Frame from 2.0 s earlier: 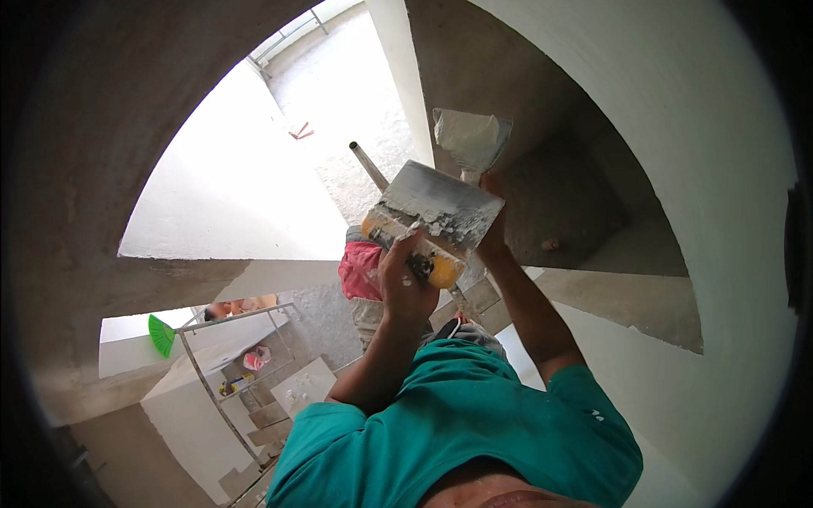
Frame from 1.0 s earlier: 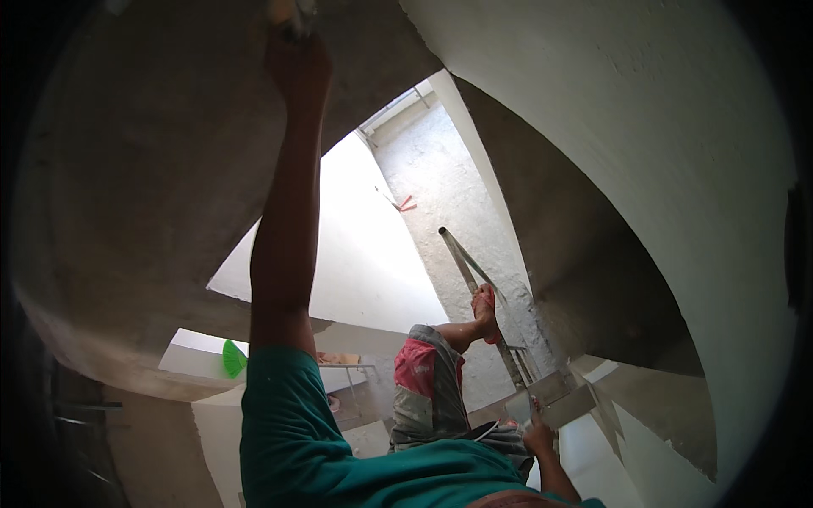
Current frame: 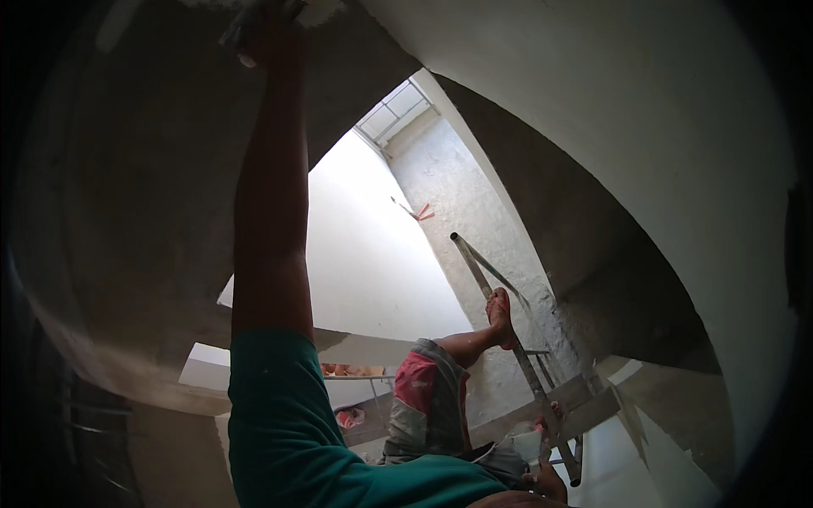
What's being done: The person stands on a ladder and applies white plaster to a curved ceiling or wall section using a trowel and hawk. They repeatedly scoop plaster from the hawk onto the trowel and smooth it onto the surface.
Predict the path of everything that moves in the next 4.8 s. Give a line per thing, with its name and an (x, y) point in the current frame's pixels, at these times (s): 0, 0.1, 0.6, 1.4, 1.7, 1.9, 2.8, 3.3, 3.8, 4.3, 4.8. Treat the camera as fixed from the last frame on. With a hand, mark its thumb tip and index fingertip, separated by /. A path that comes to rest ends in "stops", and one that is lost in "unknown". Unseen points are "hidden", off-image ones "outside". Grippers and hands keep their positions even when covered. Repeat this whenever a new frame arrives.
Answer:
wide plaster trowel with orange grip: (260, 20) (270, 20) (325, 33) (283, 20) (358, 79) (298, 33) (257, 8) (307, 15) (311, 47) outside (332, 45)
left hand: (285, 19)/outside (295, 16)/outside (347, 40)/(334, 18) (307, 22)/outside (362, 90)/(360, 70) (319, 45)/(316, 15) (272, 18)/outside (318, 19)/outside (329, 52)/(318, 23) outside (334, 47)/(337, 15)
right hand: (526, 476)/(527, 467) (526, 476)/(527, 467) (532, 478)/(531, 469) (542, 475)/(537, 466) (542, 471)/(536, 465) (540, 467)/(535, 464) (540, 469)/(538, 462) (541, 477)/(534, 467) (539, 471)/(537, 461) (539, 467)/(539, 456) (540, 468)/(541, 456)

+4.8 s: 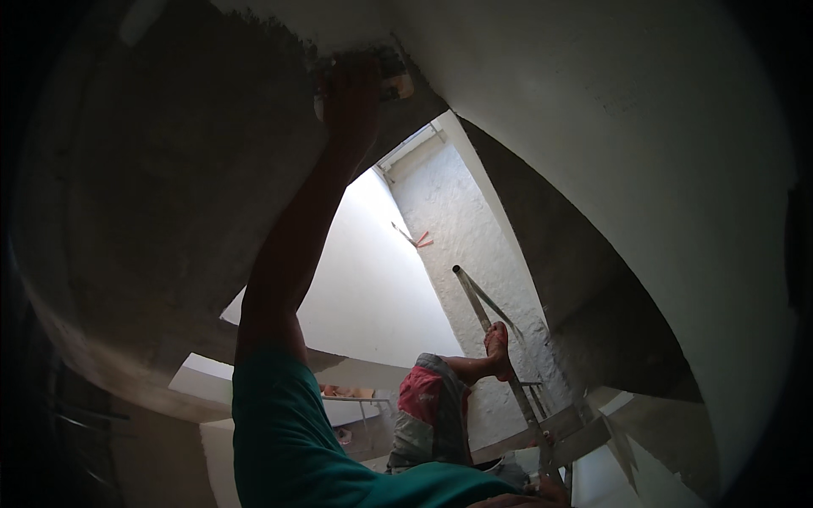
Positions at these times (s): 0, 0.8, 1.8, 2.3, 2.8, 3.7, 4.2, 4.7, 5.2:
wide plaster trowel with orange grip: (361, 76) (304, 29) (337, 49) (353, 60) (412, 121) (320, 58) (411, 139) (320, 45) (396, 95)
metal putty knife: (530, 464) (526, 466) (527, 465) (528, 473) (530, 480) stops
left hand: (362, 79)/(368, 47) (328, 30)/(326, 2) (272, 8)/outside (357, 60)/(351, 33) (417, 125)/(411, 102) (354, 54)/(351, 27) (420, 152)/(419, 131) (339, 46)/(336, 18) (397, 101)/(392, 74)
right hand: (534, 490)/(535, 478) (533, 499)/(534, 486) (531, 493)/(529, 484) (529, 507)/(526, 498) outside/(526, 502) (531, 505)/(529, 497) outside/(531, 501) (532, 503)/(529, 499) (522, 507)/(528, 497)

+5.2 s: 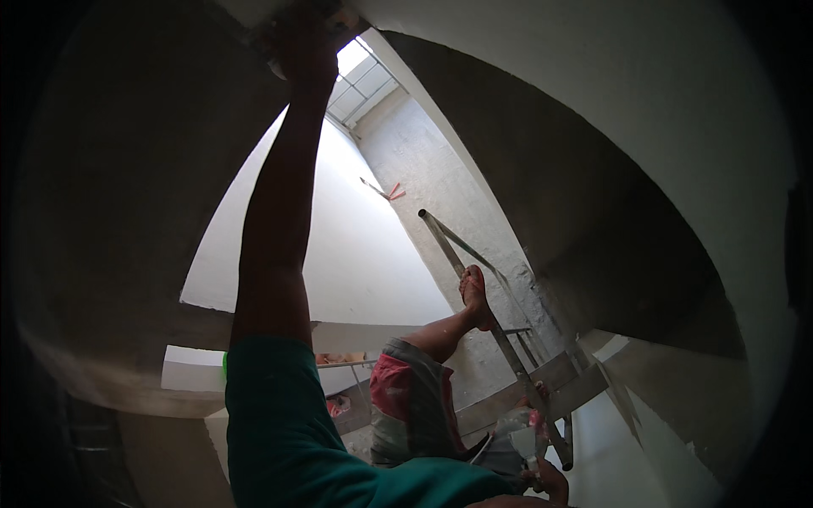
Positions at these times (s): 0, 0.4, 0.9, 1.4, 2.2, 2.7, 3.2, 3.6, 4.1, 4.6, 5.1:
wide plaster trowel with orange grip: (311, 25) (351, 79) (396, 248) (380, 297) (432, 337) (231, 94) outside (256, 8) outside (319, 46) outside
metal putty knife: (523, 444) (528, 448) (556, 348) (486, 309) (482, 273) (523, 319) (540, 420) (534, 424) (532, 435) (534, 438) (531, 431)
left hand: (314, 32)/(304, 3) (362, 87)/(358, 59) (401, 268)/(395, 252) (387, 335)/(388, 306) (408, 352)/(419, 337) (237, 123)/(237, 113) outside (260, 18)/outside outside (323, 63)/(321, 39) outside
right hand: (521, 477)/(526, 464) (524, 477)/(529, 468) (552, 389)/(562, 376) (506, 371)/(518, 332) (494, 317)/(502, 280) (528, 354)/(537, 336) (534, 442)/(541, 434) (526, 455)/(532, 448) (524, 461)/(528, 455) (524, 460)/(525, 458) (525, 450)/(523, 454)

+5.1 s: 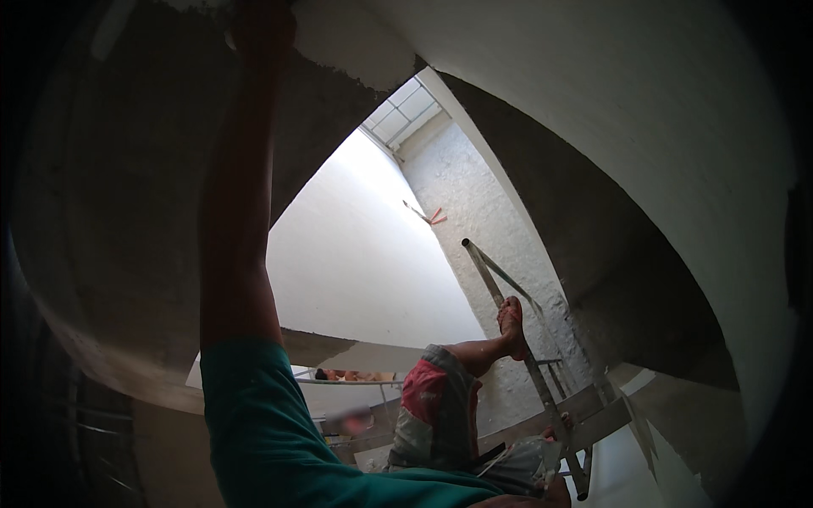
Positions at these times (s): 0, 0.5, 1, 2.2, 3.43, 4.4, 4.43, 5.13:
wide plaster trowel with orange grip: (254, 9) (227, 21) (273, 27) (307, 46) (254, 23) (364, 111) (365, 93) (280, 57)
left hand: (266, 8)/outside (250, 15)/outside (295, 18)/outside (315, 63)/(307, 28) (268, 28)/outside (380, 103)/(375, 80) (372, 96)/(366, 73) (292, 49)/(284, 18)

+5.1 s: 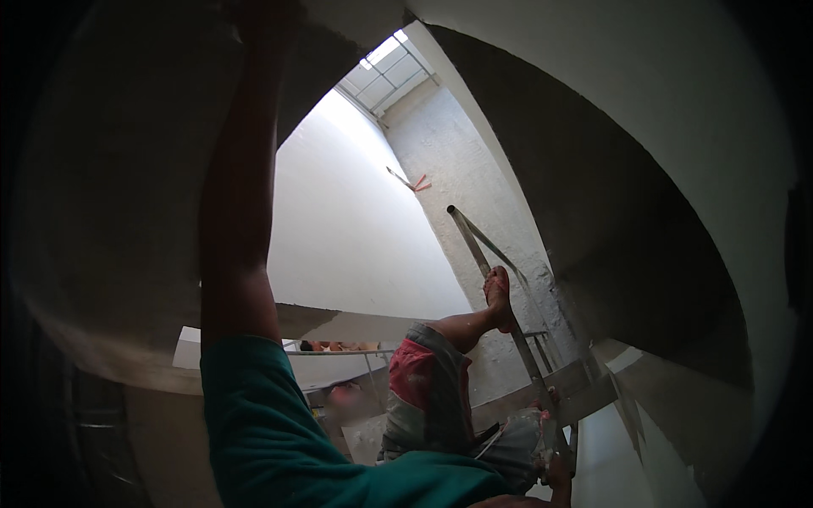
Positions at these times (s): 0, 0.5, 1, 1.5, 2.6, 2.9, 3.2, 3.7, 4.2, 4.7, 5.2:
wide plaster trowel with orange grip: (258, 9) (381, 84) (422, 266) (466, 274) outside (365, 33) (382, 75) outside outside (386, 71) (465, 323)
metal putty knife: (549, 434) (549, 442) (532, 295) (532, 282) (564, 390) (571, 398) (574, 403) (560, 401) (564, 405) (573, 415) (587, 385)
left hand: (272, 0)/outside (382, 99)/(381, 62) (420, 302)/(408, 266) (439, 292)/(458, 265) outside (374, 49)/(371, 13) (386, 88)/(391, 52) outside outside (390, 86)/(391, 55) (460, 327)/(467, 321)
right hand: (538, 461)/(538, 458) (539, 467)/(543, 459) (534, 349)/(557, 319) (546, 331)/(563, 298) (552, 416)/(562, 406) (560, 421)/(568, 412) (562, 429)/(571, 418) (551, 427)/(566, 416) (551, 431)/(566, 422) (557, 440)/(567, 428) (575, 420)/(587, 411)

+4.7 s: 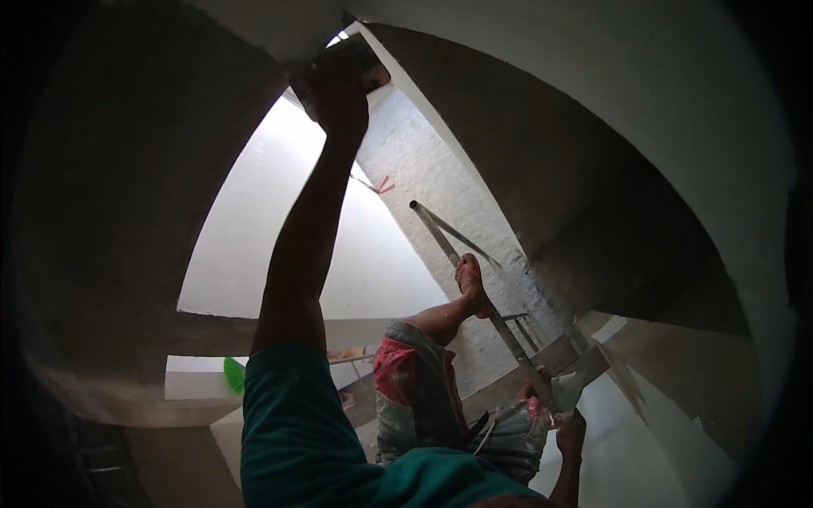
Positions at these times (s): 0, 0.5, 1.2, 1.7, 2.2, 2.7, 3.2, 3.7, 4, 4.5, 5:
wide plaster trowel with orange grip: (339, 71) (441, 311) (414, 330) (446, 325) (435, 321) (369, 309) (362, 245) (421, 392) (385, 352) (232, 213) (105, 38)
metal putty knife: (567, 392) (576, 360) (520, 334) (563, 322) (569, 343) (551, 311) (559, 300) (473, 325) (512, 301) (558, 364) (576, 359)
left hand: (344, 86)/(343, 56) (436, 316)/(443, 310) (423, 372)/(412, 350) (445, 335)/(446, 322) (429, 344)/(433, 335) (335, 312)/(367, 309) (347, 291)/(364, 275) (392, 400)/(410, 375) (359, 380)/(364, 348) (250, 246)/(234, 227) (115, 49)/(107, 20)
right hand: (555, 419)/(563, 406) (568, 396)/(579, 385) (522, 385)/(557, 357) (551, 377)/(581, 352) (561, 387)/(588, 370) (557, 366)/(585, 332) (557, 360)/(582, 329) (508, 351)/(495, 329) (551, 324)/(537, 300) (553, 390)/(561, 384) (568, 386)/(575, 379)

